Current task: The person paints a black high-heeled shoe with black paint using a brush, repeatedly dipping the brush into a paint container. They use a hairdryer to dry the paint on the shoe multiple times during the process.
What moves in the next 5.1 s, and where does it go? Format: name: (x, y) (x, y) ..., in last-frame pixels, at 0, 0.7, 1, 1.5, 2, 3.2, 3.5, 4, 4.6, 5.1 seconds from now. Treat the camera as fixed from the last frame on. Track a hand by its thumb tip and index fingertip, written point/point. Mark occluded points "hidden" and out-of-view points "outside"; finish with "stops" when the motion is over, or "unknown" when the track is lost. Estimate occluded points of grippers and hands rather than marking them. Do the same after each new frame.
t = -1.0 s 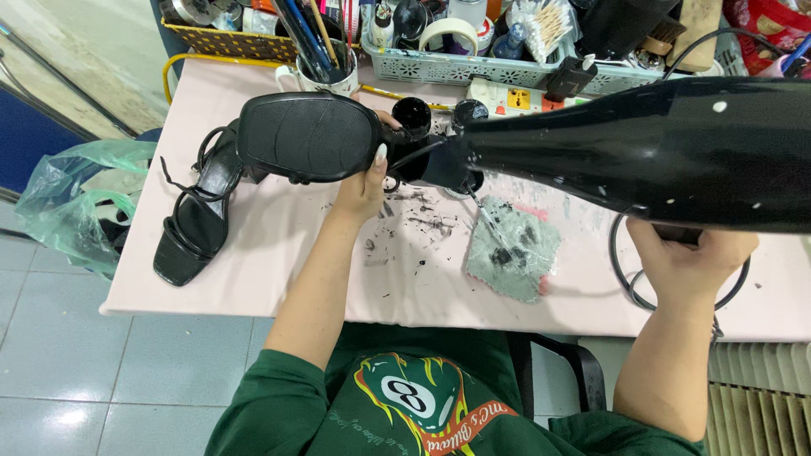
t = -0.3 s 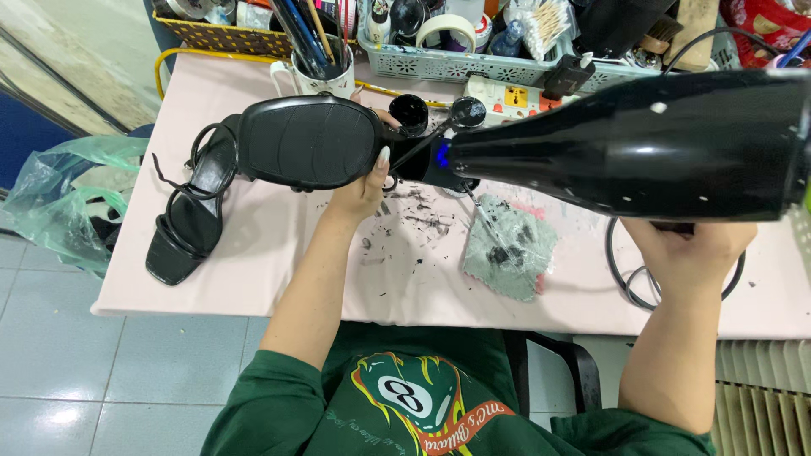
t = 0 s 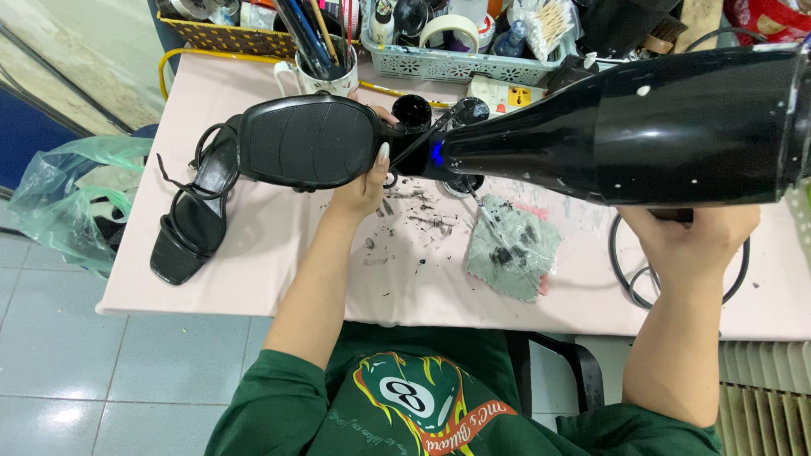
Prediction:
black high-heeled sandal with pale patch on heel: (348, 144) (339, 142) (344, 142) (333, 124) stops
black hairdryer: (653, 134) (657, 132) (647, 113) (630, 164) (558, 190) (540, 231) (525, 239) (567, 212) (555, 180) (578, 210)
left hand: (386, 148)/(387, 121) (376, 141)/(384, 130) (380, 141)/(384, 125) (360, 121)/(333, 111) (360, 117)/(321, 117) stops
right hand: (609, 184)/(649, 159) (640, 189)/(660, 180) (617, 169)/(642, 160) (617, 177)/(663, 153) (628, 179)/(634, 175) (597, 199)/(607, 201) (588, 207)/(599, 205) (670, 185)/(650, 184) (663, 172)/(636, 169) (671, 184)/(650, 184)

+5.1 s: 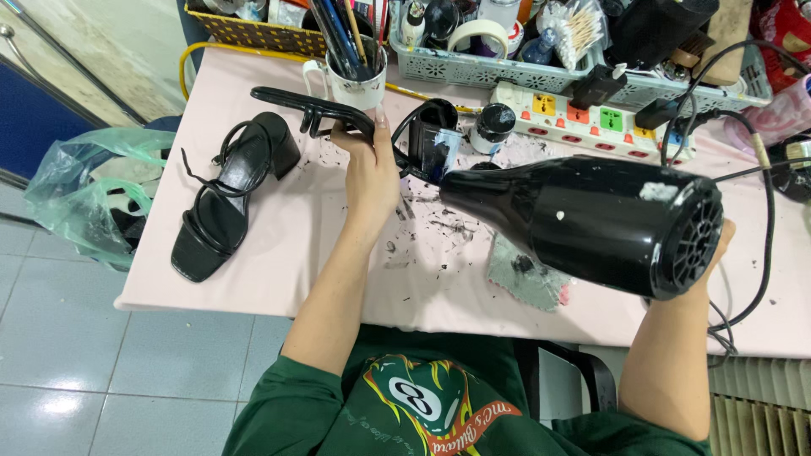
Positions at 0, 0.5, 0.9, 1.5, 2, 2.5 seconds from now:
black high-heeled sandal with pale patch on heel: (359, 122) (362, 123) (363, 122) (378, 129) stops
black hairdryer: (593, 222) (578, 198) (598, 206) (657, 145) (629, 168) (629, 168)
thin clear-handled paintbrush: (508, 231) (508, 231) (508, 231) (508, 231) (508, 231) (553, 251)
left hand: (379, 121)/(338, 121) (387, 120)/(346, 122) (389, 120)/(349, 121) (363, 115)/(388, 121) (356, 115)/(386, 125) (353, 116)/(382, 124)
right hand: (687, 200)/(666, 199) (668, 186)/(651, 186) (664, 193)/(679, 183) (630, 209)/(665, 194) (561, 236)/(570, 224) (548, 225)/(549, 216)

